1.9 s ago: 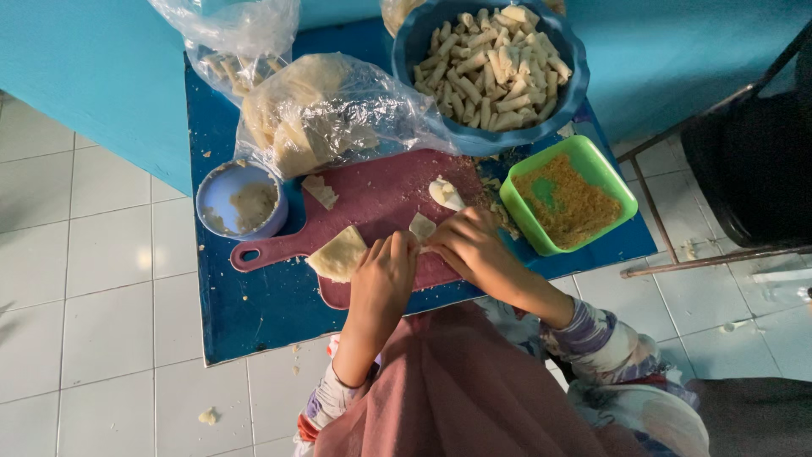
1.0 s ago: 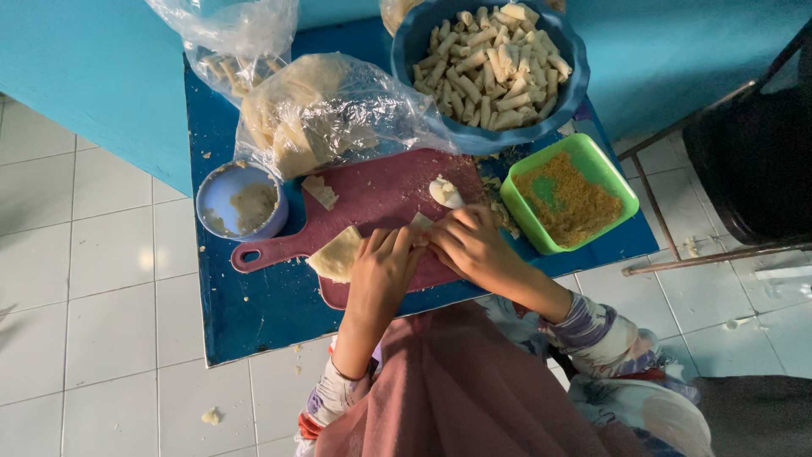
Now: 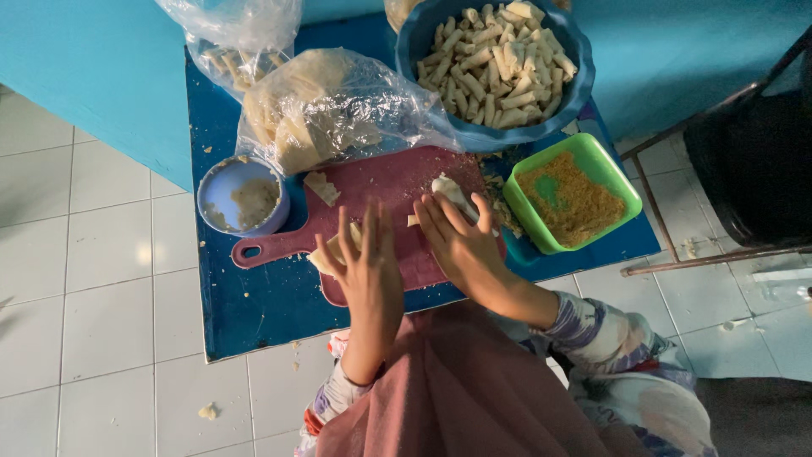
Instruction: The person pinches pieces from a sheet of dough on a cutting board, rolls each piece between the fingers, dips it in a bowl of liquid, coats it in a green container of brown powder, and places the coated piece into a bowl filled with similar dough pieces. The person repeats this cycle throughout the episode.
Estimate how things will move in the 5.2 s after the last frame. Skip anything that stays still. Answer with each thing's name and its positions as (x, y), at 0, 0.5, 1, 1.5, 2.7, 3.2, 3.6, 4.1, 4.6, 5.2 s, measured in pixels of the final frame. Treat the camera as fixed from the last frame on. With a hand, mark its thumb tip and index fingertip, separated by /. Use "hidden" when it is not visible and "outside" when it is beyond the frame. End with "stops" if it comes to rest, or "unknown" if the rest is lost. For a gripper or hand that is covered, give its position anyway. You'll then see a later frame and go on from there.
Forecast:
white plastic spoon: (452, 193) (452, 193) (452, 193) (452, 193) (452, 193) (452, 193) (452, 193) (452, 192) (425, 204) (415, 206)
thin dough wrapper: hidden hidden hidden hidden (356, 250) (346, 242) (298, 241) (423, 224) (416, 226) (408, 227)
stack of triangular dough sheets: (332, 251) (353, 244) (357, 244) (359, 249) (357, 252) (357, 250) (345, 252) stops
left hand: (381, 254)/(382, 206) (377, 274)/(365, 244) (371, 260)/(366, 250) (361, 253)/(355, 243) (365, 267)/(351, 236) (345, 244)/(337, 225) (278, 233)/(252, 216) (427, 251)/(438, 221) (424, 265)/(432, 237) (427, 263)/(433, 240)
right hand: (434, 241)/(421, 204) (417, 219)/(410, 200) (398, 253)/(394, 244) (392, 263)/(370, 249) (394, 273)/(374, 263) (391, 266)/(366, 255) (413, 254)/(393, 239) (469, 210)/(466, 181) (446, 223)/(422, 208) (434, 221)/(421, 206)

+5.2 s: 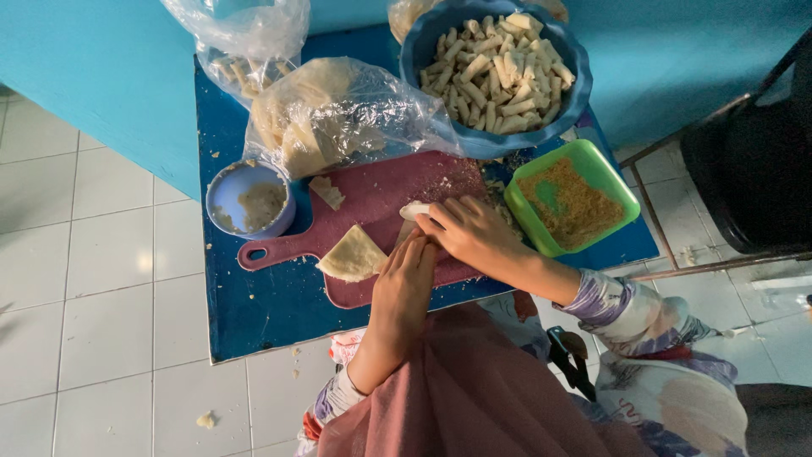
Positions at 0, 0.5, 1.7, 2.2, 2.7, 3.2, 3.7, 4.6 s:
white plastic spoon: (417, 211) (451, 189) (455, 197) stops
thin dough wrapper: (410, 232) (423, 230) (433, 239) (433, 239) (423, 239) (431, 239) (429, 237) (428, 234)
left hand: (429, 268)/(435, 245) (448, 256)/(443, 234) (421, 255)/(408, 239) (424, 260)/(410, 235) (428, 260)/(403, 229) (427, 251)/(416, 242) (426, 257)/(421, 249) (431, 259)/(419, 245)
right hand: (436, 226)/(423, 212) (464, 206)/(467, 205) (552, 215)/(553, 216) (447, 238)/(449, 233) (433, 253)/(431, 241) (446, 248)/(453, 240) (438, 258)/(439, 237) (437, 252)/(433, 242)

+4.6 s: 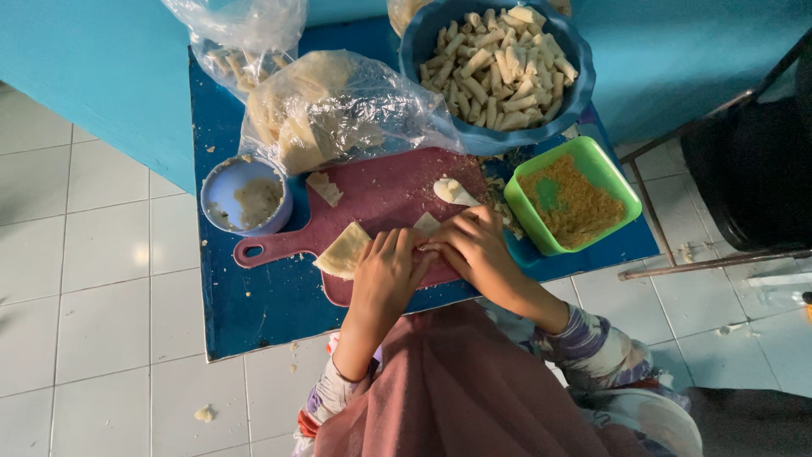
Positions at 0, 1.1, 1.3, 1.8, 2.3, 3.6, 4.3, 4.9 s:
thin dough wrapper: hidden hidden hidden hidden hidden (362, 236) (326, 236) (429, 228)
stack of triangular dough sheets: (343, 251) (343, 251) (343, 251) (343, 251) (343, 251) (365, 254) (347, 250) (342, 250)
left hand: (430, 255)/(418, 241) (422, 243)/(417, 240) (413, 248)/(418, 233) (418, 244)/(418, 232) (403, 249)/(411, 209) (350, 238)/(339, 241) (313, 229)/(305, 226) (436, 238)/(427, 237)
right hand: (436, 248)/(431, 238) (433, 250)/(433, 237) (435, 245)/(432, 232) (431, 248)/(425, 230) (442, 250)/(427, 221) (403, 266)/(390, 253) (374, 283)/(351, 251) (474, 207)/(470, 177)

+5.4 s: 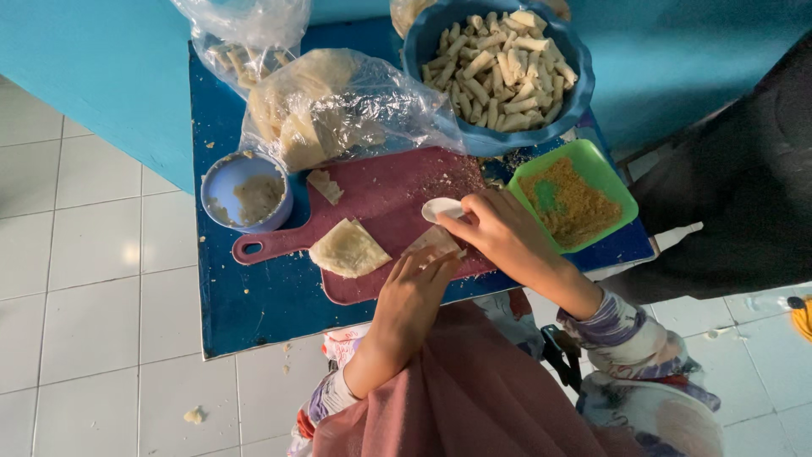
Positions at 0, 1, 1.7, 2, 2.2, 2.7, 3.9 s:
white plastic spoon: (444, 211) (449, 229) (449, 192) stops
left hand: (439, 285)/(457, 255) (438, 292)/(461, 263) (406, 259)/(396, 241) (409, 260)/(400, 251) (420, 257)/(408, 243) (416, 254)/(404, 236) (419, 262)/(401, 232)
right hand: (471, 228)/(443, 214) (474, 247)/(450, 228) (465, 227)/(456, 208) (565, 204)/(586, 192) (549, 225)/(574, 223) (559, 218)/(558, 223) (432, 250)/(436, 242)

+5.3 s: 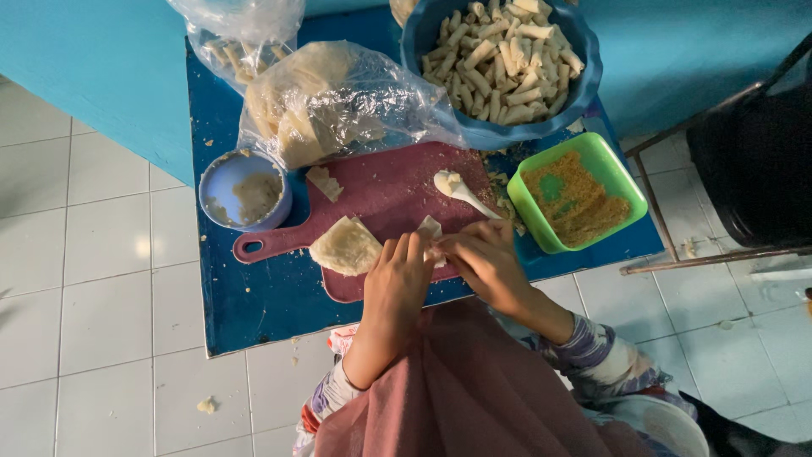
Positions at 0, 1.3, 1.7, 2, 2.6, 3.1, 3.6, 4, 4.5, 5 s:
white plastic spoon: (457, 189) (457, 189) (457, 189) (457, 189) (457, 189) (457, 189) (450, 183) (451, 189) (439, 207) (427, 218)
thin dough wrapper: (430, 237) (430, 231) (430, 228) (429, 225) (423, 224) (419, 224) hidden hidden hidden hidden
thin dough wrapper: hidden hidden hidden hidden hidden hidden (361, 233) (448, 244) (426, 236) (422, 239)
left hand: (432, 261)/(424, 240) (424, 238)/(418, 231) (426, 247)/(423, 236) (420, 247)/(429, 221) (407, 251)/(410, 207) (359, 258)/(341, 238) (351, 230)/(337, 228) (444, 250)/(431, 235) (419, 273)/(422, 244) (427, 275)/(431, 250)
right hand: (448, 257)/(437, 246) (444, 248)/(437, 232) (441, 247)/(433, 227) (442, 242)/(433, 222) (440, 250)/(429, 213) (422, 229)/(428, 215) (464, 205)/(458, 180) (471, 205)/(464, 183) (457, 233)/(433, 212) (444, 247)/(428, 220)

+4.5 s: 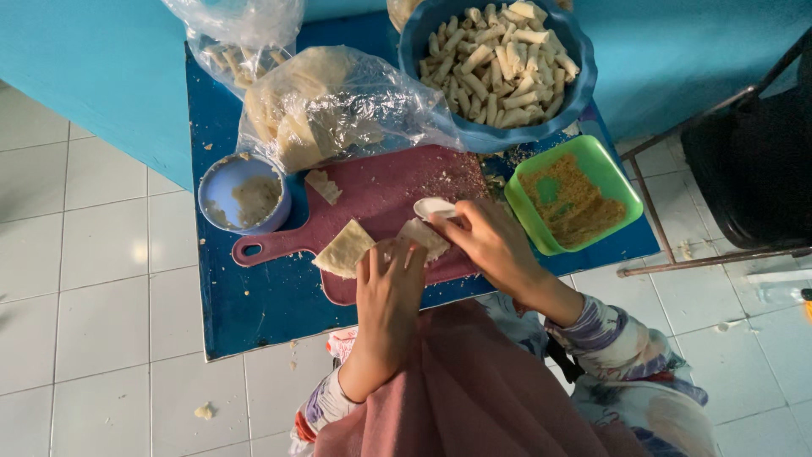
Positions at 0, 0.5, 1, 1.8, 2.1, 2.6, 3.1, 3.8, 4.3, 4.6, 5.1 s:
white plastic spoon: (436, 209) (425, 220) (427, 223) (443, 200) stops
left hand: (417, 276)/(420, 247) (426, 277)/(429, 253) (428, 275)/(429, 252) (428, 275)/(427, 253) (406, 265)/(389, 250) (405, 264)/(394, 254) (406, 257)/(398, 244) (415, 266)/(399, 246) (414, 262)/(400, 243) (417, 258)/(409, 255) (419, 259)/(410, 250)
right hand: (455, 235)/(431, 215) (442, 249)/(426, 222) (442, 243)/(435, 224) (464, 234)/(464, 222) (554, 207)/(573, 204) (556, 224)/(558, 224) (570, 206)/(572, 209) (419, 265)/(415, 254) (435, 246)/(439, 238) (447, 251)/(449, 244) (432, 262)/(435, 244)

